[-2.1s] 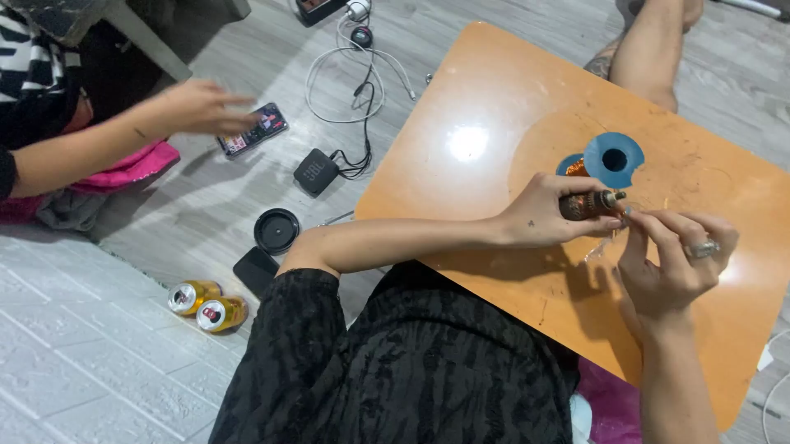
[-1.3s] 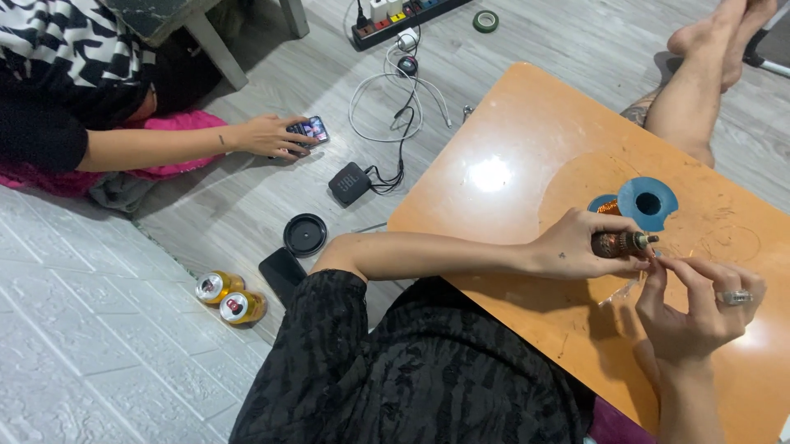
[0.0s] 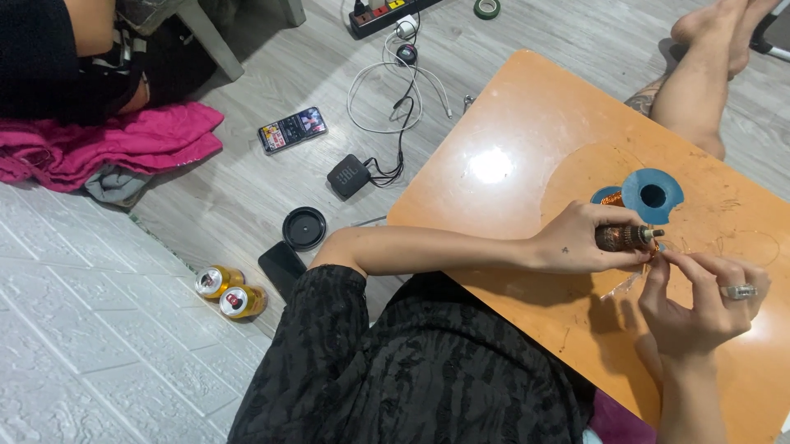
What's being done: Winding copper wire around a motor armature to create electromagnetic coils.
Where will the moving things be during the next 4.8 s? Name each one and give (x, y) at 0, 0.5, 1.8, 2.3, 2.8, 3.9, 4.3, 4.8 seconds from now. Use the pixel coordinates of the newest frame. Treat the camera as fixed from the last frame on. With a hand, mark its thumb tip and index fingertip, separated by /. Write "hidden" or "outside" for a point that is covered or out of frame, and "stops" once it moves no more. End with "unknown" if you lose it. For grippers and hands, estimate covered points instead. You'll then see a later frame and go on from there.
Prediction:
motor armature: (623, 237) (622, 235) (639, 236) (638, 247) (631, 244) (628, 252) stops
left hand: (640, 262)/(647, 244) (640, 259)/(644, 241) (640, 245)/(665, 227) (636, 257)/(661, 239) (634, 251)/(653, 240) (632, 262)/(650, 252) (629, 265)/(642, 252) (630, 264)/(643, 252)

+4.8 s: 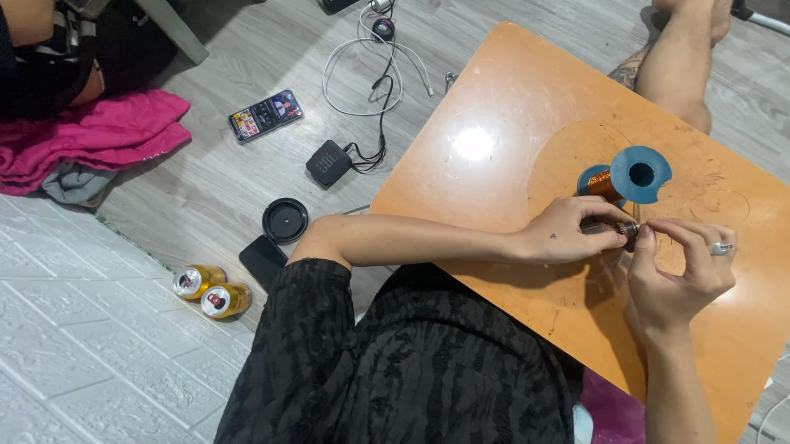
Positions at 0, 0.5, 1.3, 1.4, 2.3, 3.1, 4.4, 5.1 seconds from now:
motor armature: (614, 229) (604, 243) (604, 242) (603, 242) (603, 243) (603, 243) (687, 128) (659, 180)
left hand: (617, 240)/(629, 228) (601, 259)/(625, 236) (603, 259)/(625, 235) (603, 259)/(624, 236) (602, 258)/(624, 235) (603, 258)/(623, 235) (701, 160)/(698, 116) (642, 206)/(687, 142)
right hand: (648, 227)/(652, 227) (636, 240)/(642, 238) (640, 243)/(645, 240) (640, 243)/(645, 239) (637, 240)/(644, 241) (636, 241)/(643, 239) (672, 239)/(678, 239) (629, 250)/(631, 249)

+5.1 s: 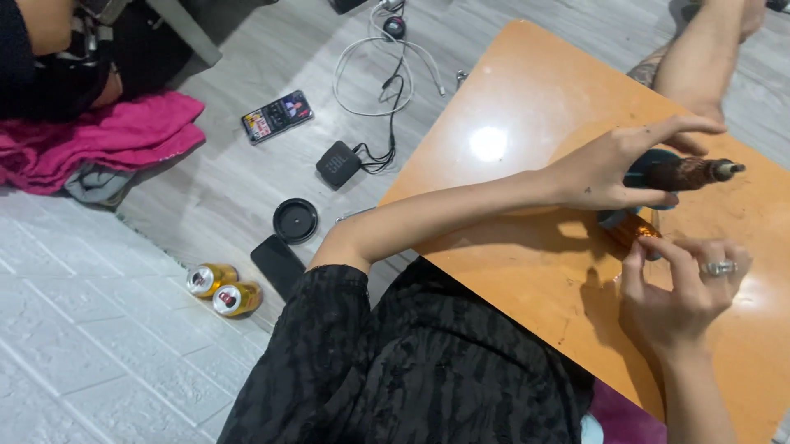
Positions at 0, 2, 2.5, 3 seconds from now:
left hand: (663, 201)/(714, 134) (408, 282)/(419, 245) (413, 264)/(416, 243) (419, 269)/(421, 246)

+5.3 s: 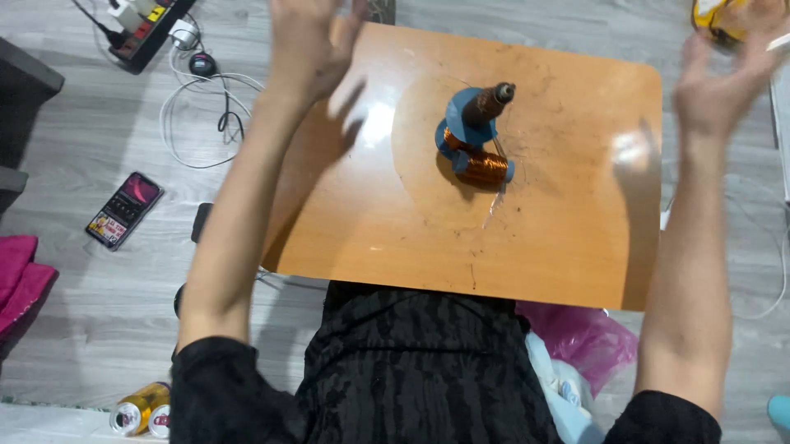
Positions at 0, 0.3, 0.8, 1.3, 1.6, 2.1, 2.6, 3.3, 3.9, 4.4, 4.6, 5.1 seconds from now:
gray tube spool of copper wire: (483, 168) (483, 168) (483, 168) (483, 168) (483, 168) (482, 173) (482, 183) (478, 167) (472, 172) (472, 167) (467, 156) (474, 145)
right hand: (708, 41)/(723, 20) (600, 85)/(624, 54) (586, 90)/(613, 66) (514, 141)/(522, 157) (545, 130)/(550, 150) (578, 105)/(570, 126) (632, 128)/(589, 105) (520, 159)/(554, 149) (519, 194)/(510, 201) (508, 206)/(499, 218) (503, 219)/(492, 222) (518, 193)/(502, 199)

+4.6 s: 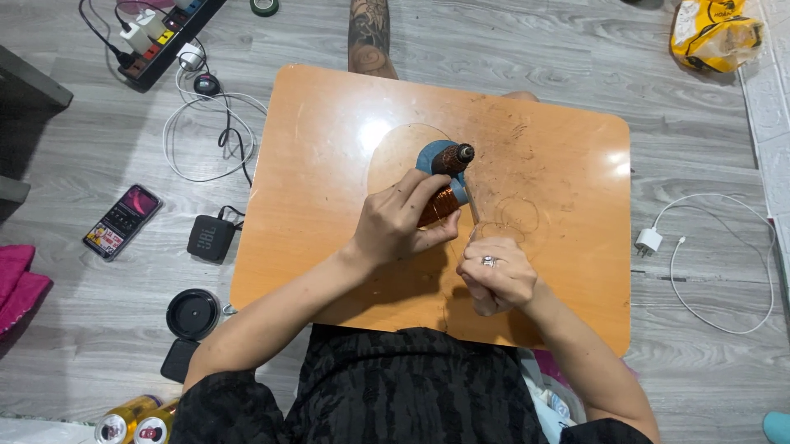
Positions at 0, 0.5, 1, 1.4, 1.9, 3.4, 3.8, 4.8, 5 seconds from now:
gray tube spool of copper wire: (439, 201) (441, 198) (445, 194) (451, 207) (471, 236) (463, 212) (452, 196) (444, 201) (451, 224)
left hand: (455, 209)/(448, 178) (459, 221)/(468, 171) (453, 215)/(464, 161) (454, 226)/(456, 168) (468, 253)/(476, 215) (465, 226)/(468, 183) (457, 217)/(437, 178) (449, 220)/(434, 181) (454, 252)/(447, 185)
right hand: (467, 274)/(459, 273) (484, 245)/(471, 248) (475, 238)/(446, 238) (486, 223)/(472, 234) (499, 191)/(488, 192) (492, 205)/(487, 201) (461, 221)/(456, 227) (462, 212)/(462, 224) (486, 195)/(480, 199)

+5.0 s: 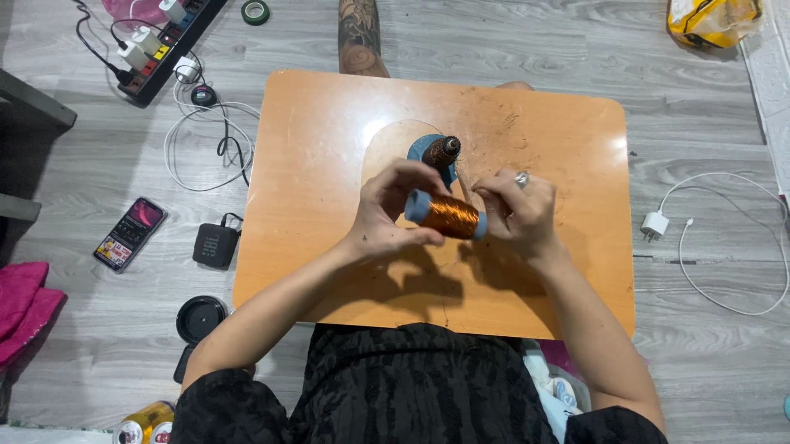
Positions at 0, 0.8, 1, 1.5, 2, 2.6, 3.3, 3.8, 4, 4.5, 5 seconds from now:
gray tube spool of copper wire: (446, 216) (435, 179) (438, 189) (451, 229) (433, 205) (446, 202) (452, 218) (452, 215) (453, 215) (451, 216) (461, 246)
left hand: (449, 243)/(439, 176) (435, 195)/(422, 161) (430, 196)/(429, 165) (468, 243)/(462, 199) (455, 227)/(436, 189) (462, 218)/(446, 175) (466, 224)/(471, 212) (464, 230)/(471, 213) (462, 226)/(469, 210) (467, 216)/(465, 216) (468, 251)/(474, 247)
right hand: (480, 185)/(475, 190) (459, 194)/(463, 199) (477, 179)/(478, 182) (504, 173)/(498, 175) (473, 226)/(464, 228) (481, 184)/(481, 180) (485, 170)/(480, 159) (489, 159)/(492, 149) (495, 157)/(490, 153) (477, 170)/(475, 164) (492, 161)/(488, 157)

